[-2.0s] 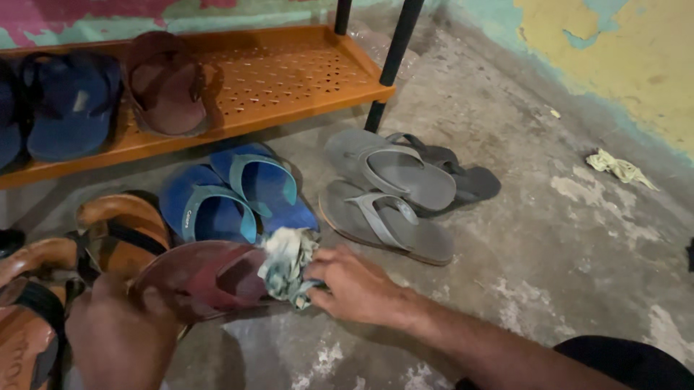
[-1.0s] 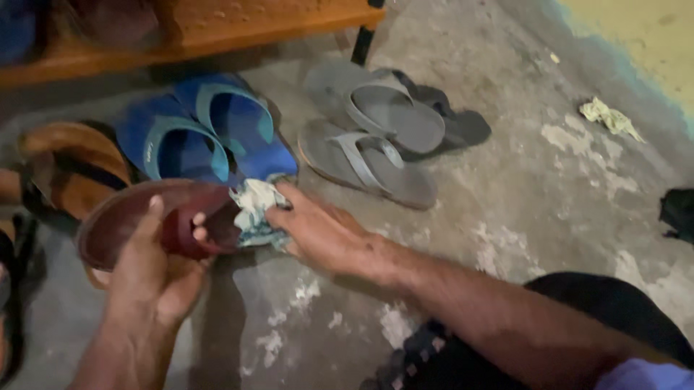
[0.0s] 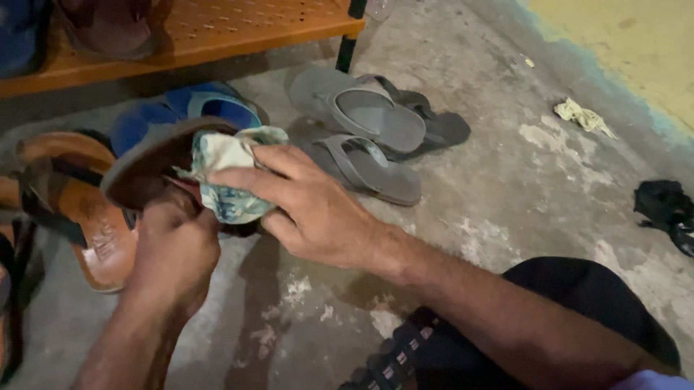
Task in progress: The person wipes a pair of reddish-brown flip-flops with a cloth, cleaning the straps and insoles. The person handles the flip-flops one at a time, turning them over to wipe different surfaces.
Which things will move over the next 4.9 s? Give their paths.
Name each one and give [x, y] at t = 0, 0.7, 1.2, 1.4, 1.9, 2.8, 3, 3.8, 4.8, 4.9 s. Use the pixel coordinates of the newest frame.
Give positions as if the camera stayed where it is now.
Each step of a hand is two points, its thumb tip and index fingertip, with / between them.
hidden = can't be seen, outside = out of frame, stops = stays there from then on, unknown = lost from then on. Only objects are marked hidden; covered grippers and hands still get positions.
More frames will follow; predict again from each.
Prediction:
reddish-brown flip-flop: [179, 173] [185, 170] [167, 165] [201, 177] [181, 159] [176, 189] [177, 175] [198, 169] [214, 181] [217, 181]
blue and white patterned cloth: [236, 173] [237, 178] [224, 177] [258, 172] [228, 169] [256, 233] [236, 206] [241, 188] [297, 195] [285, 172]
left hand: [220, 201]/[226, 185] [225, 211]/[234, 194] [223, 205]/[233, 200] [243, 216]/[248, 193] [215, 206]/[238, 180] [122, 176]/[210, 171] [154, 177]/[224, 175] [214, 184]/[252, 168] [227, 185]/[252, 187] [233, 194]/[251, 193]
right hand: [276, 211]/[219, 183] [280, 210]/[231, 182] [264, 222]/[221, 192] [275, 188]/[252, 149] [248, 208]/[223, 174] [270, 269]/[247, 236] [247, 240]/[233, 196] [269, 212]/[235, 180] [297, 181]/[281, 152] [290, 182]/[272, 139]

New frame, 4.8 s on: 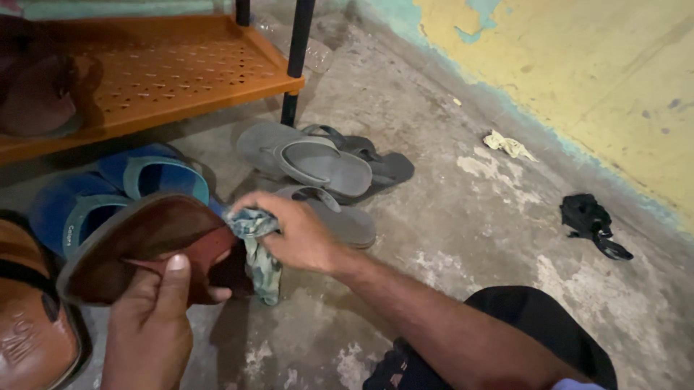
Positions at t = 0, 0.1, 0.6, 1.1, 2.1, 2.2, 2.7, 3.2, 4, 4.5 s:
reddish-brown flip-flop: [163, 247] [167, 245] [184, 240] [184, 244] [179, 245] [155, 261] [166, 251] [142, 260] [155, 248] [203, 233]
blue and white patterned cloth: [258, 247] [242, 227] [240, 220] [220, 222] [225, 189] [166, 211] [268, 269] [166, 204] [279, 264] [223, 147]
left hand: [178, 251]/[207, 247] [186, 258]/[207, 251] [208, 263]/[226, 265] [220, 262]/[236, 260] [212, 254]/[224, 267] [223, 264]/[224, 272] [201, 258]/[211, 271] [202, 280]/[203, 274] [190, 259]/[201, 265] [160, 268]/[118, 266]
right hand: [257, 233]/[237, 205] [249, 236]/[225, 195] [266, 225]/[230, 210] [229, 230]/[214, 206] [245, 198]/[231, 161] [207, 222]/[166, 193] [284, 262]/[275, 253] [242, 242]/[174, 208] [283, 250]/[268, 233] [226, 175]/[208, 162]

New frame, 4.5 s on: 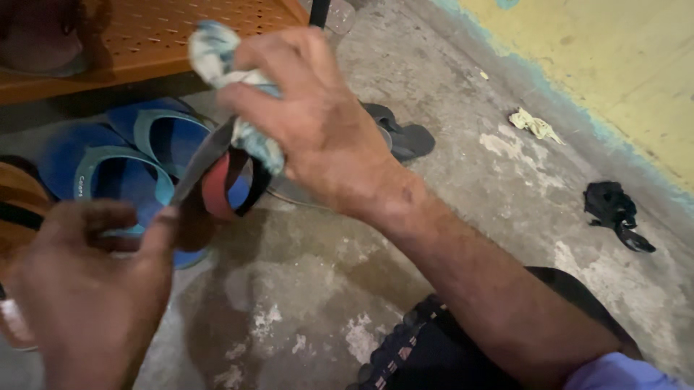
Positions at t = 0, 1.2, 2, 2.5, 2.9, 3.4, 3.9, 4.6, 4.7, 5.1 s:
reddish-brown flip-flop: [215, 186] hidden [176, 205] [179, 205] [232, 196] [263, 178] [197, 215] [213, 210] [211, 208] [208, 211]
blue and white patterned cloth: [241, 92] [150, 189] [214, 209] [219, 155] [216, 68] [169, 195] [233, 194] [256, 203] [257, 212] [258, 202]
left hand: [169, 221]/[126, 215] [200, 243]/[173, 228] [213, 242]/[184, 238] [209, 241]/[184, 243] [206, 245]/[189, 246] [222, 253]/[198, 235] [225, 253]/[209, 245] [228, 249]/[194, 259] [222, 247]/[190, 260] [204, 252]/[180, 262]
right hand: [242, 125]/[224, 107] [192, 212]/[169, 188] [253, 221]/[206, 194] [251, 133]/[239, 126] [274, 88]/[281, 65] [221, 234]/[193, 216] [250, 223]/[223, 203] [278, 228]/[247, 207] [288, 212]/[255, 186] [256, 239]/[264, 217]

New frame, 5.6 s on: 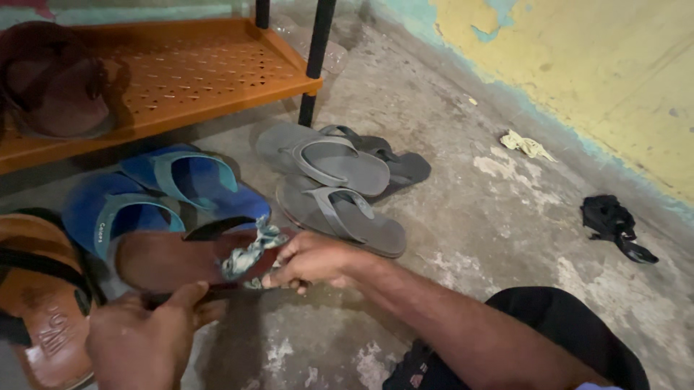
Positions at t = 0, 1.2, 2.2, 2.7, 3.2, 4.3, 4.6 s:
reddish-brown flip-flop: [206, 258] [207, 256] [215, 253] [202, 250] [195, 254] [210, 254] [196, 288]
blue and white patterned cloth: [253, 253] [266, 221] [267, 187] [240, 241] [232, 247] [249, 251] [206, 251]
left hand: [194, 282]/[186, 312] [179, 295]/[161, 288] [201, 287]/[180, 300] [222, 284]/[192, 289] [222, 289]/[196, 294] [226, 294]/[192, 302] [227, 295]/[205, 295]
right hand: [269, 284]/[273, 281] [281, 226]/[264, 214] [289, 196]/[271, 184] [261, 257]/[238, 241] [248, 263]/[220, 230] [272, 270]/[240, 261] [240, 261]/[208, 236]

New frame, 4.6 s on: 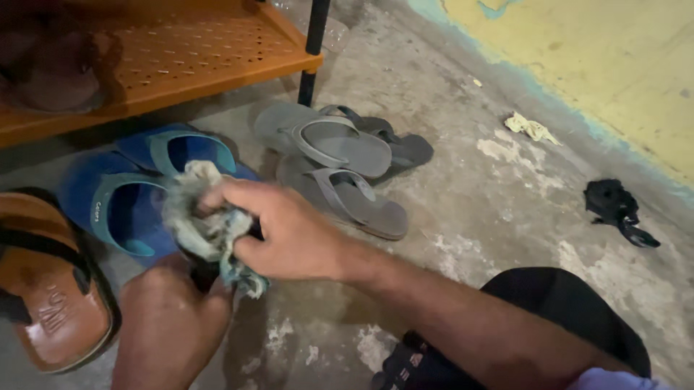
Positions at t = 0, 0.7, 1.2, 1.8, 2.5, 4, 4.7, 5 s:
reddish-brown flip-flop: [201, 265] [222, 229] [233, 230] [231, 230] [216, 249] [196, 263] [175, 227] [156, 254]
blue and white patterned cloth: [211, 227] [257, 236] [277, 207] [266, 230] [240, 219] [263, 240] [165, 182] [115, 191]
left hand: [232, 273]/[210, 273] [237, 271]/[206, 279] [241, 268]/[208, 280] [247, 272]/[216, 284] [247, 271]/[218, 276] [226, 287]/[218, 270] [171, 237]/[153, 222] [140, 234]/[151, 215]
right hand: [246, 238]/[213, 212] [274, 241]/[253, 231] [291, 247]/[279, 234] [286, 232]/[261, 218] [237, 211]/[223, 199] [269, 240]/[253, 211] [193, 210]/[175, 195] [154, 213]/[110, 201]

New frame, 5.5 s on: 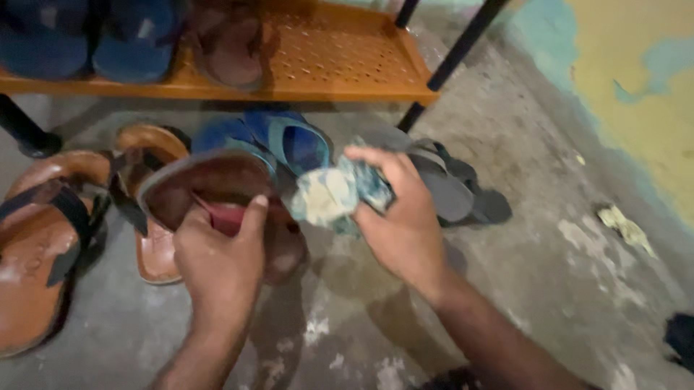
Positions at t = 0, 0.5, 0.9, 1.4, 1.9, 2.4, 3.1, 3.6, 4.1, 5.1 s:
reddish-brown flip-flop: [222, 211] [254, 201] [272, 206] [284, 206] [296, 213] [290, 195] [299, 199] [300, 201] [305, 206] [314, 206]
blue and white patterned cloth: [340, 195] [336, 206] [315, 210] [340, 208] [345, 213] [333, 223] [343, 210] [344, 207] [354, 206] [362, 203]
left hand: [263, 199]/[244, 213] [282, 211]/[256, 207] [315, 245]/[287, 209] [332, 243]/[299, 207] [325, 246]/[298, 213] [334, 256]/[305, 206] [336, 244]/[303, 211] [333, 239]/[303, 218] [337, 241]/[311, 221] [343, 245]/[316, 224]
right hand: [352, 196]/[355, 152] [352, 212]/[359, 186] [332, 245]/[313, 207] [356, 224]/[353, 185] [348, 222]/[355, 190] [348, 238]/[338, 195] [349, 223]/[354, 203] [360, 223]/[359, 204] [364, 226]/[365, 204] [369, 217]/[373, 202]

